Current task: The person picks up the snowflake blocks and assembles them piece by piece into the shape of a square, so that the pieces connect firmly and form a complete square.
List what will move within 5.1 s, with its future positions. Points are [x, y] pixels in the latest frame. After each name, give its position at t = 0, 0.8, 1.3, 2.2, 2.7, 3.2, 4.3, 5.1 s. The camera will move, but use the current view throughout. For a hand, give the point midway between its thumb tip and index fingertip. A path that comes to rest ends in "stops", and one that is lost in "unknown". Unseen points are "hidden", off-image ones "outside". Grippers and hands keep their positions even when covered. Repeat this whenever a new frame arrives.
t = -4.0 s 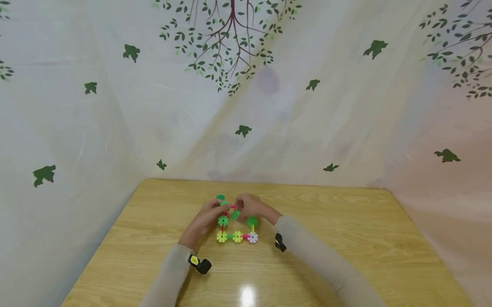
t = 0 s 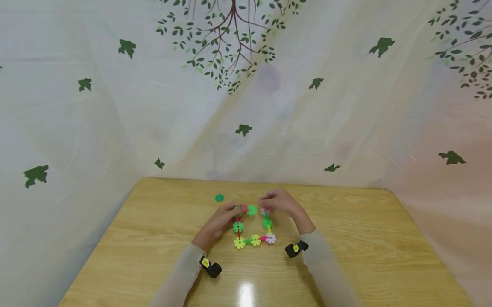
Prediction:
dark green snowflake block: [220, 198] [220, 198] [219, 198] [225, 202] [246, 200] [259, 203] [263, 202] [263, 202]
left hand: [247, 208] [242, 213] [243, 215] [245, 216] [246, 213] [250, 208] [254, 202] [255, 202]
right hand: [260, 201] [230, 190] [220, 196] [226, 202] [247, 199] [262, 203] stops

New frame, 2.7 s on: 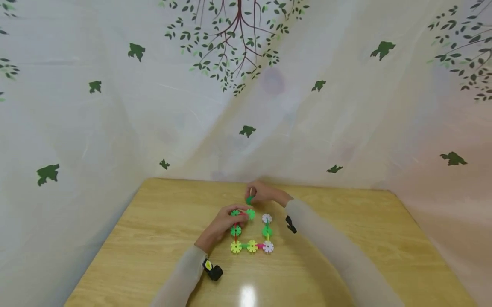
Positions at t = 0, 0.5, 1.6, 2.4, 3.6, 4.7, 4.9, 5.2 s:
multicolored snowflake block frame: [251, 233] [256, 227] [260, 221] [260, 221] [260, 222] [256, 221] stops
dark green snowflake block: [249, 200] [262, 203] [266, 202] [266, 202] [266, 203] [262, 204] stops
light green snowflake block: [251, 214] [255, 209] [259, 203] [258, 203] [259, 204] [255, 203] stops
left hand: [250, 213] [253, 208] [257, 202] [258, 202] [259, 204] [256, 204] stops
right hand: [250, 200] [265, 203] [267, 203] [267, 204] [265, 204] [271, 202] stops

